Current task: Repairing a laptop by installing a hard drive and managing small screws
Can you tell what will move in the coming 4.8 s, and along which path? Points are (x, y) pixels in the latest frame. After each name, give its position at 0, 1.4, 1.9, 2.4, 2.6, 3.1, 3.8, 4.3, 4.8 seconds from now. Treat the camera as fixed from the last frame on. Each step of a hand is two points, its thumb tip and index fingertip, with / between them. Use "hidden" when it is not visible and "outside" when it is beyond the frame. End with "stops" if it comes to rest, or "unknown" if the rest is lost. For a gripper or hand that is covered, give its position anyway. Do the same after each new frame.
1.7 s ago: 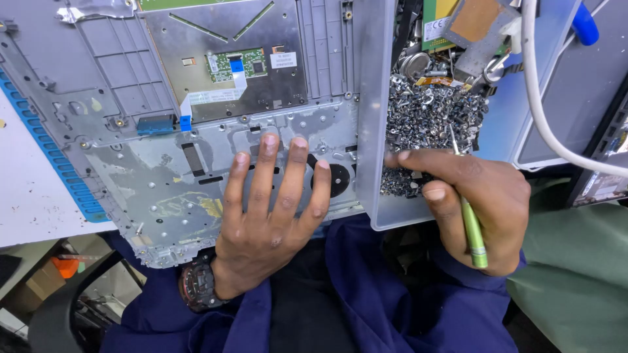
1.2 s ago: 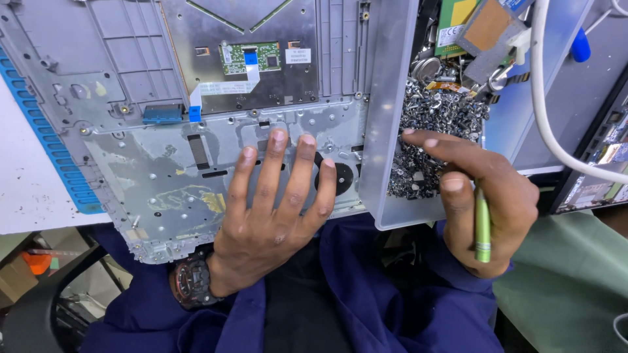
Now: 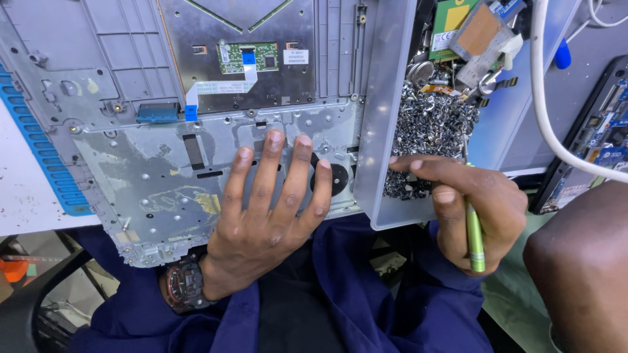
green precision screwdriver: (473, 221) (472, 207) (471, 204) (465, 209) (455, 206) (490, 210) (465, 195) (473, 202) (468, 195)
left hand: (318, 170)/(324, 163) (316, 181)/(328, 165) (318, 188)/(331, 166) (308, 198)/(331, 163) (319, 190)/(335, 162) (319, 174)/(331, 159) stops
right hand: (443, 184)/(418, 170) (431, 165)/(435, 165) (426, 169)/(433, 178) (442, 175)/(428, 184) (431, 176)/(415, 180) (457, 166)/(447, 189) (435, 158)/(422, 173) (432, 164)/(429, 181) (432, 156)/(424, 170)

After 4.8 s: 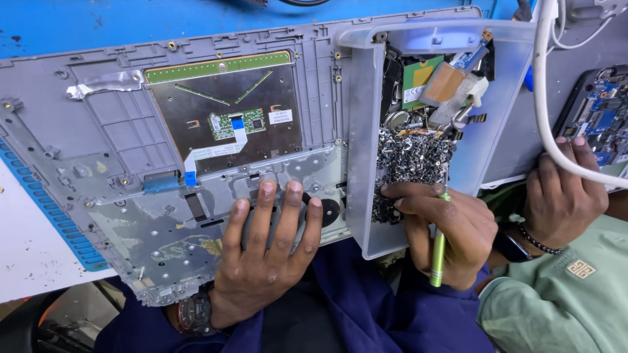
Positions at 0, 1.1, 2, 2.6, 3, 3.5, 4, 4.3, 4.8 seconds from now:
green precision screwdriver: (441, 233) (436, 230) (398, 208) (500, 248) (508, 234) (469, 236) (446, 232) (430, 219) (402, 193)
left hand: (310, 208)/(317, 198) (312, 212)/(316, 200) (305, 220)/(309, 201) (298, 226)/(309, 203) (300, 222)/(310, 202) (302, 218)/(311, 199) (307, 212)/(314, 198) (313, 213)/(314, 200) (308, 216)/(310, 201)
right hand: (407, 199)/(401, 209) (397, 188)/(407, 193) (381, 181)/(380, 182) (466, 230)/(458, 225) (472, 224)/(476, 215) (434, 218)/(440, 219) (414, 210)/(418, 218) (403, 187)/(407, 189) (388, 176)/(388, 181)

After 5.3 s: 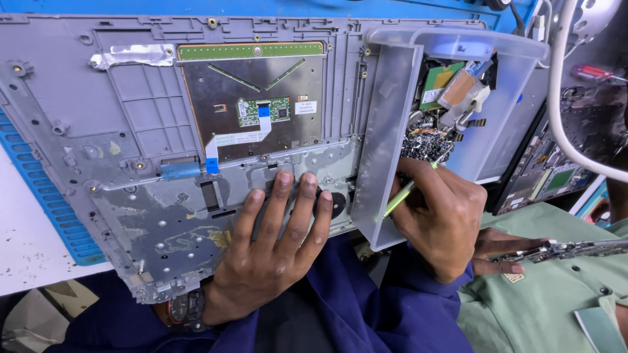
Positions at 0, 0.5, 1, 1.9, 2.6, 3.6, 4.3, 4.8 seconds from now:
green precision screwdriver: (410, 186) (531, 249) (520, 257) (310, 154) (324, 163) (360, 207) (322, 185) (317, 186)
tiny screw: hidden (497, 242) (492, 249) hidden hidden hidden (277, 161) (269, 160)
left hand: (323, 206)/(329, 191) (315, 217)/(327, 195) (317, 225)/(326, 199) (306, 247)/(305, 209) (298, 249)/(298, 201) (304, 247)/(299, 204) (301, 251)/(298, 203) (296, 254)/(296, 206)
right hand: (395, 172)/(396, 174) (497, 240)/(503, 236) (492, 249)/(499, 248) (328, 137)/(294, 149) (320, 146)/(303, 153) (341, 197)/(349, 203) (319, 181)/(316, 186) (315, 184)/(312, 183)

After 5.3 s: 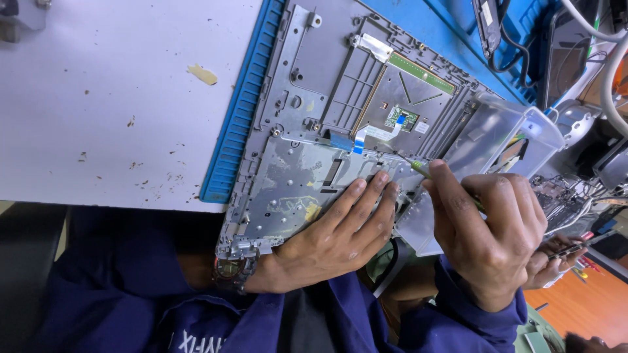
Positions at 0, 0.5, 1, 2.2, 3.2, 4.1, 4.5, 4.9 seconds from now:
right hand: (429, 180)/(435, 163) (420, 185)/(443, 175) (414, 183)/(441, 176) (425, 180)/(447, 184) (425, 176)/(446, 179) (428, 174)/(455, 185) (439, 179)/(448, 179) (430, 174)/(463, 188)

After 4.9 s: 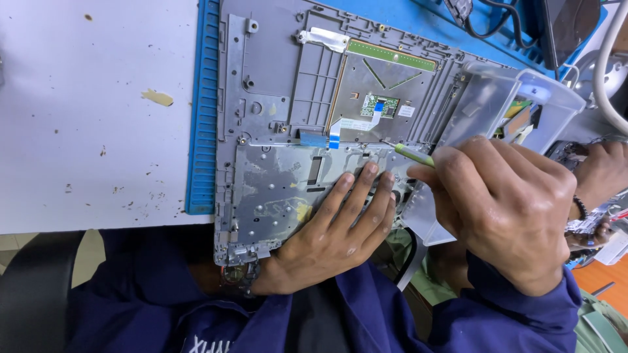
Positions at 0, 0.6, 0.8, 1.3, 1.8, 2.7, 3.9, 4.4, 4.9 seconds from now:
green precision screwdriver: (422, 159) (417, 163) (416, 164) (521, 212) (520, 238) (502, 211) (511, 207) (500, 204) (528, 249)
left hand: (387, 223)/(390, 189) (388, 224)/(389, 192) (386, 223)/(389, 189) (395, 215)/(400, 197) (390, 210)/(406, 198) (389, 209)/(399, 195) (387, 207)/(398, 194) stops
right hand: (410, 162)/(449, 172) (413, 160)/(425, 162) (411, 164)/(422, 163) (507, 203)/(518, 203) (514, 244)/(515, 218) (497, 226)/(473, 219) (497, 209)/(477, 200) (477, 198)/(472, 198) (509, 271)/(519, 226)

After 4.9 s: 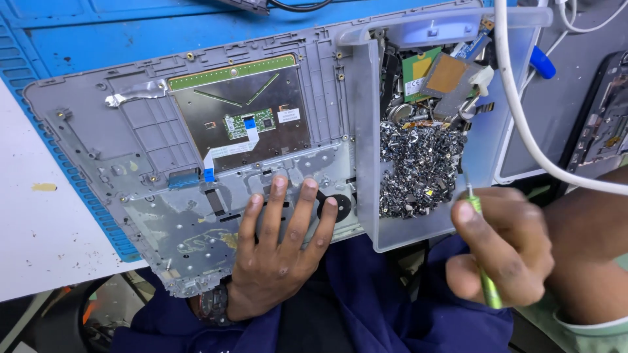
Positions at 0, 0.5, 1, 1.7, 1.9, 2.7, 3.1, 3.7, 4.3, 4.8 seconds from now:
green precision screwdriver: (482, 245) (405, 194) (468, 227) (521, 278) (488, 243) (450, 224) (418, 201) (418, 195) (401, 188) (516, 205)
left hand: (326, 210)/(333, 200) (323, 211)/(331, 199) (323, 213)/(332, 202) (320, 215)/(329, 202) (317, 216)/(331, 200) (324, 220)/(333, 199) (324, 214)/(333, 199) (323, 212)/(332, 202) (321, 216)/(331, 202) (314, 217)/(328, 203)
right hand: (456, 278)/(467, 214) (387, 177)/(388, 178) (416, 212)/(425, 211) (426, 272)/(479, 270) (427, 209)/(432, 221) (430, 193)/(397, 189) (394, 184)/(392, 182) (394, 180)/(392, 176) (395, 181)/(393, 176) (489, 210)/(481, 210)

